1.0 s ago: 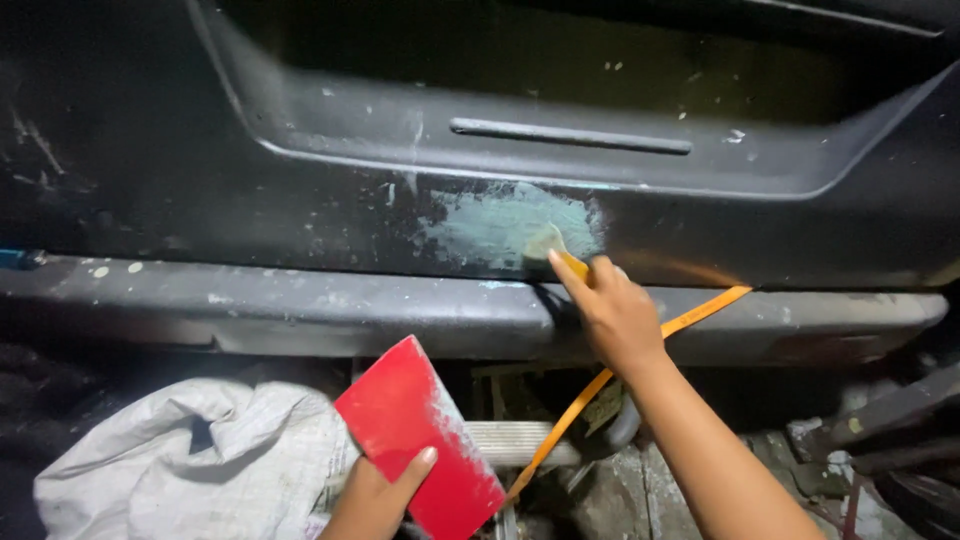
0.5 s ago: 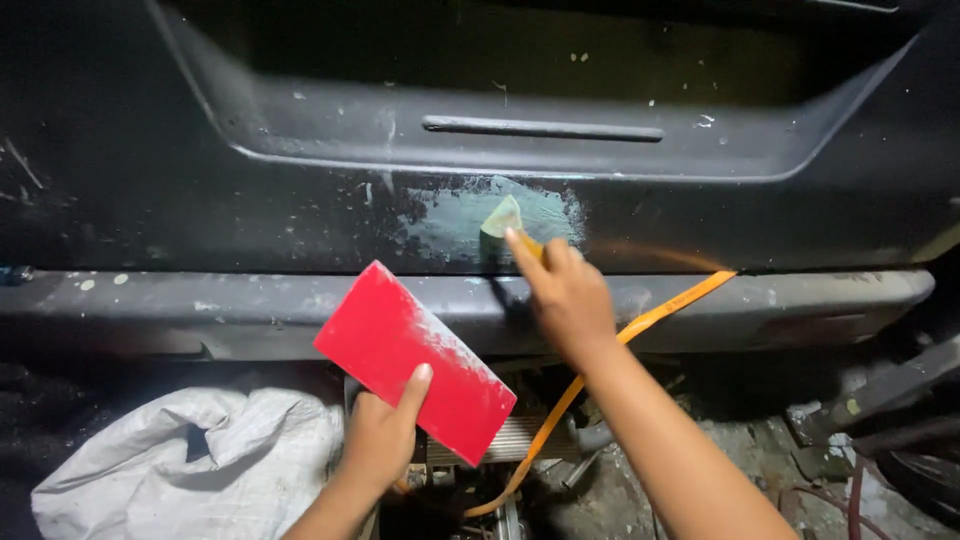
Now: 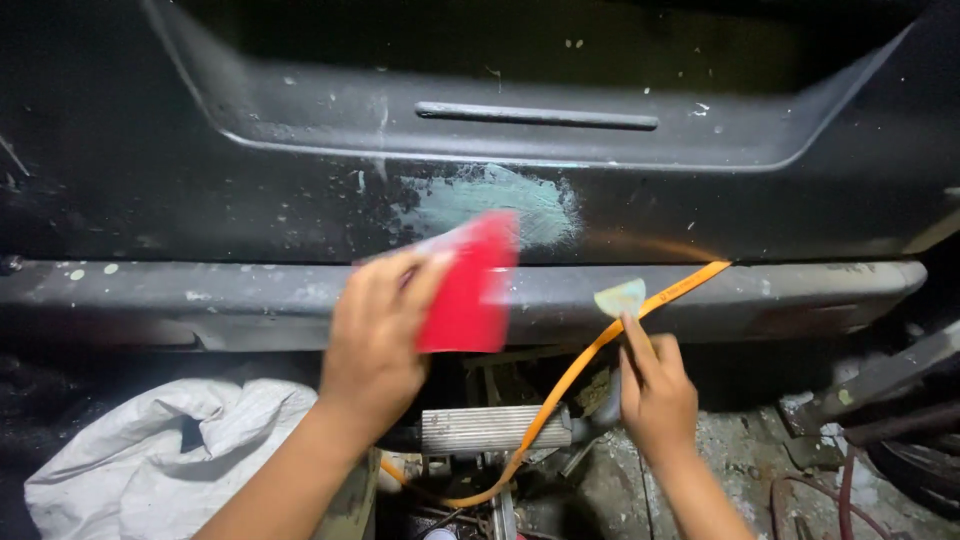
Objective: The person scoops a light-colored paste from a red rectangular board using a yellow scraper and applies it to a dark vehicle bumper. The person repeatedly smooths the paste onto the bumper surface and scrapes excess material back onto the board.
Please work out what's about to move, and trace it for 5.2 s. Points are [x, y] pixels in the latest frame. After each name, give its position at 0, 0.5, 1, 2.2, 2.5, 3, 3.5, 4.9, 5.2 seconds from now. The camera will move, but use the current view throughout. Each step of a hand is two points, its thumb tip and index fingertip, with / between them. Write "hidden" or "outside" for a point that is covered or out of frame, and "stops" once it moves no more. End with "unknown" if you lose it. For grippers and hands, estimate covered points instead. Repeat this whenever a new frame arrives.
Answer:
red rectangular board: [454, 282] [483, 252] [424, 314] [478, 270] [445, 314] [418, 319] [492, 239] [501, 238] [457, 301]
yellow-handled scraper: [629, 318] [638, 400] [576, 307] [622, 301] [525, 235] [565, 251] [642, 325] [678, 324] [602, 272]
left hand: [403, 316]/[441, 260] [491, 270]/[526, 231] [439, 330]/[469, 293] [494, 288]/[521, 253] [466, 328]/[491, 295] [427, 333]/[459, 292] [521, 258]/[542, 231] [518, 264]/[551, 230] [480, 310]/[499, 284]
right hand: [626, 356]/[626, 315] [626, 430]/[637, 397] [575, 347]/[576, 306] [613, 338]/[623, 302] [532, 286]/[519, 233] [593, 285]/[561, 253] [642, 365]/[638, 326] [681, 371]/[676, 326] [611, 329]/[599, 276]

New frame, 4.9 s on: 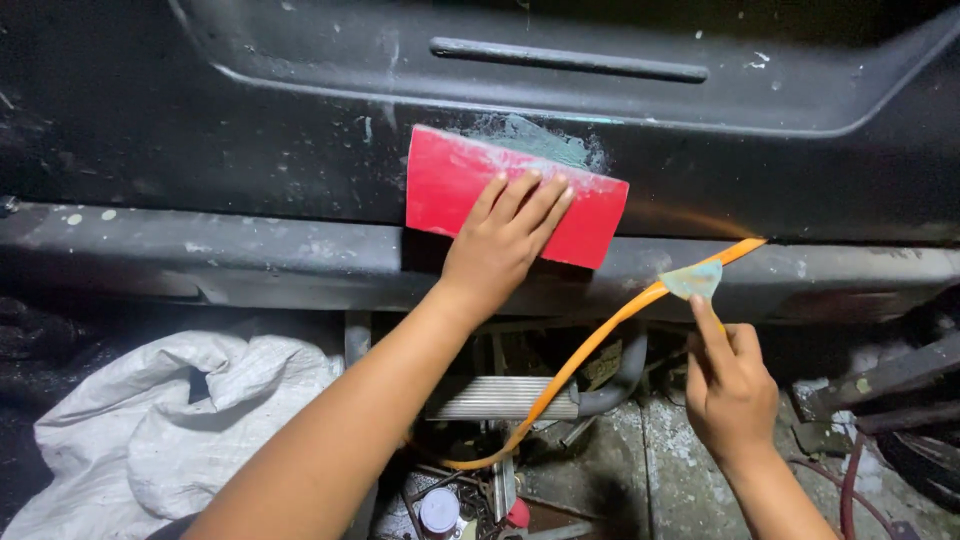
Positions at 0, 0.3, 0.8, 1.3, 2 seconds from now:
red rectangular board: [514, 198] [464, 265] [417, 311] [555, 178] [492, 289]
yellow-handled scraper: [701, 300] [623, 240] [599, 188] [660, 341] [661, 447]
left hand: [531, 228]/[570, 192] [488, 276]/[510, 249] [426, 330]/[468, 293] [578, 213]/[610, 175] [506, 308]/[539, 280]
right hand: [699, 349]/[699, 302] [628, 301]/[619, 244] [624, 230]/[594, 188] [650, 385]/[659, 341] [650, 481]/[663, 435]

